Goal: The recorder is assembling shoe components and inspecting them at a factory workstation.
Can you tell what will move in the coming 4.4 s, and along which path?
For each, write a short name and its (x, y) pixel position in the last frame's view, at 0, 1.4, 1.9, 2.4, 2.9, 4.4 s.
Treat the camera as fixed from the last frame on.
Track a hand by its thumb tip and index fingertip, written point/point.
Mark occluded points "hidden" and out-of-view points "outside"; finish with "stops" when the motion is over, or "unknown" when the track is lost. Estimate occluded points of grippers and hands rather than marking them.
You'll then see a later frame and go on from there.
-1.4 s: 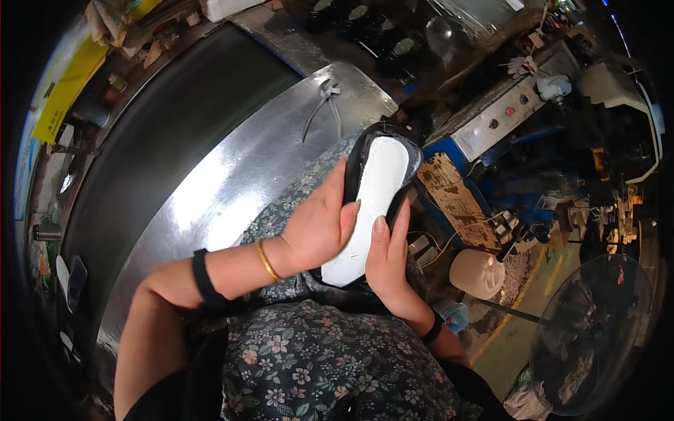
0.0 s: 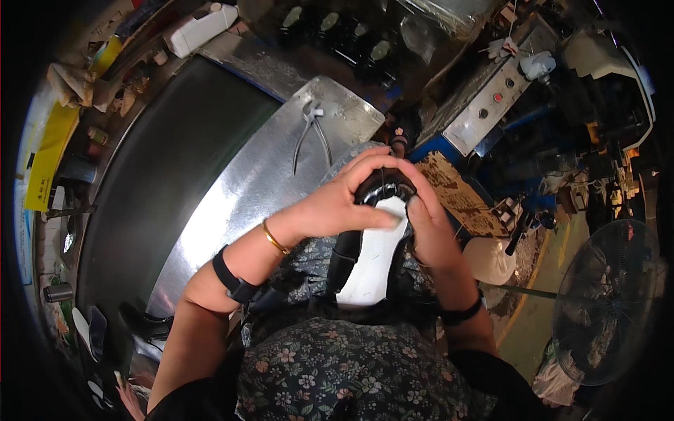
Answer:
black leather shoe with white insole: (371, 240) (457, 274) (394, 157) (345, 68) stops
black leather shoe with white insole: (147, 326) (147, 326) (147, 326) (147, 326) (147, 326) (395, 224)
left hand: (391, 226)/(400, 165) (434, 327)/(467, 295) (290, 190)/(283, 170) (291, 189)/(284, 168) (184, 249)/(178, 236) (377, 287)/(361, 189)
right hand: (402, 204)/(395, 167) (483, 268)/(460, 246) (458, 181)/(467, 158) (363, 135)/(358, 128) unknown

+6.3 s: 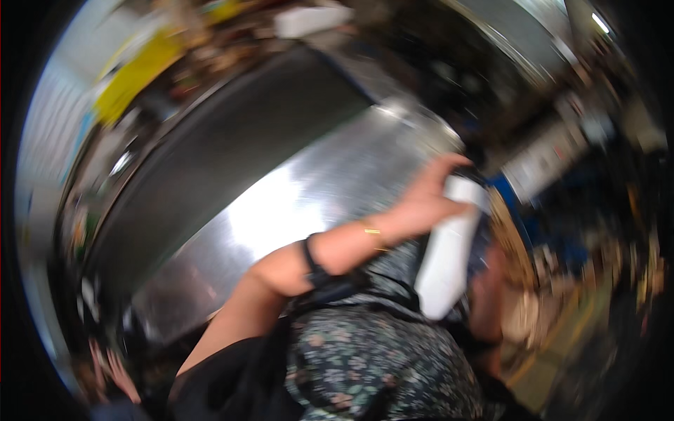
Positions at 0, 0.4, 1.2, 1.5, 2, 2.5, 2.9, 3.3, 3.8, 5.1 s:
black leather shoe with white insole: (453, 244) (452, 248) (430, 232) (449, 235) (445, 244) (457, 248) (458, 238) (458, 242) (451, 249) (373, 65)
left hand: (471, 210)/(471, 165) (472, 223)/(473, 178) (426, 179)/(437, 169) (444, 204)/(437, 185) (428, 186)/(437, 180) (474, 222)/(483, 198) (477, 219)/(487, 189) (480, 221)/(490, 190) (469, 229)/(484, 184) (351, 50)/(337, 26)
right hand: (491, 250)/(478, 236) (475, 239)/(459, 227) (442, 231)/(458, 213) (460, 233)/(473, 214) (449, 250)/(472, 225) (487, 217)/(479, 194) (494, 210)/(484, 192) (487, 217)/(495, 191) (459, 237)/(491, 198) (430, 210)/(429, 205)

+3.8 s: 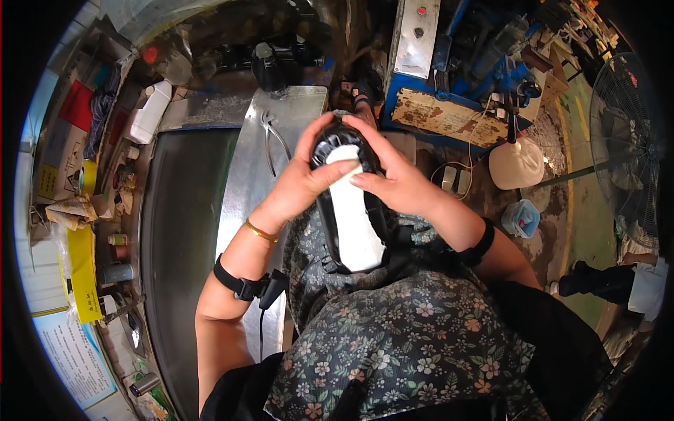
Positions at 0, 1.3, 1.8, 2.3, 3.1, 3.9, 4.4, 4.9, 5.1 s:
black leather shoe with white insole: (349, 202) (173, 132) (209, 69) stops
black leather shoe with white insole: hidden hidden hidden hidden hidden (155, 367) (155, 367) (176, 345) (175, 337)
left hand: (351, 167)/(333, 115) (156, 141)/(140, 131) (221, 80)/(196, 85) (237, 191)/(232, 182) (233, 347)/(262, 336) outside (196, 255)/(182, 240) (193, 340)/(202, 352) (192, 327)/(204, 335)
right hand: (355, 180)/(348, 120) (327, 176)/(323, 173) (336, 196)/(327, 189) (336, 181)/(327, 171) (331, 169)/(326, 165) (340, 161)/(335, 158) (351, 152)/(348, 149) (339, 158)/(335, 155) (331, 160)/(327, 156)

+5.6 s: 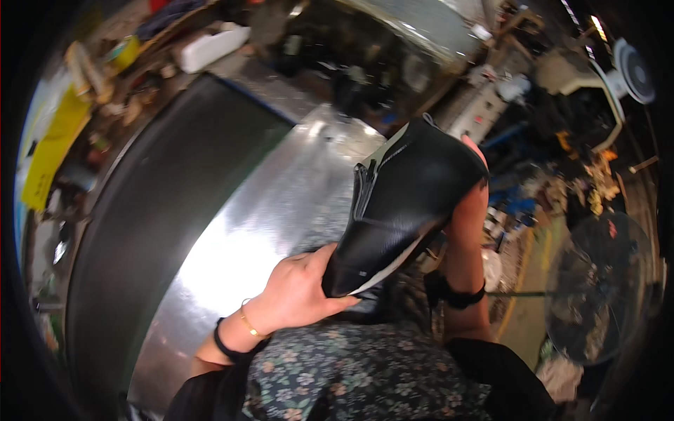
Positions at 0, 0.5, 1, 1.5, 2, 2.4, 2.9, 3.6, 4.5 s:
black leather shoe with white insole: (405, 205) (431, 283) (454, 298) (447, 239) (435, 231) (464, 250) (486, 256) (456, 253) (437, 253)
left hand: (347, 303)/(331, 239) (443, 336)/(480, 323) (468, 283)/(469, 225) (411, 210)/(412, 172) (408, 218)/(405, 183) (413, 209)/(407, 179) (407, 189)/(414, 165) (382, 188)/(360, 188) (373, 229)/(366, 212)
right hand: (450, 170)/(456, 143) (452, 315)/(444, 291) (450, 322)/(464, 287) (441, 232)/(428, 221) (411, 237)/(415, 218) (419, 224)/(411, 216) (407, 253)/(406, 225) (394, 236)/(416, 207) (403, 254)/(409, 223)

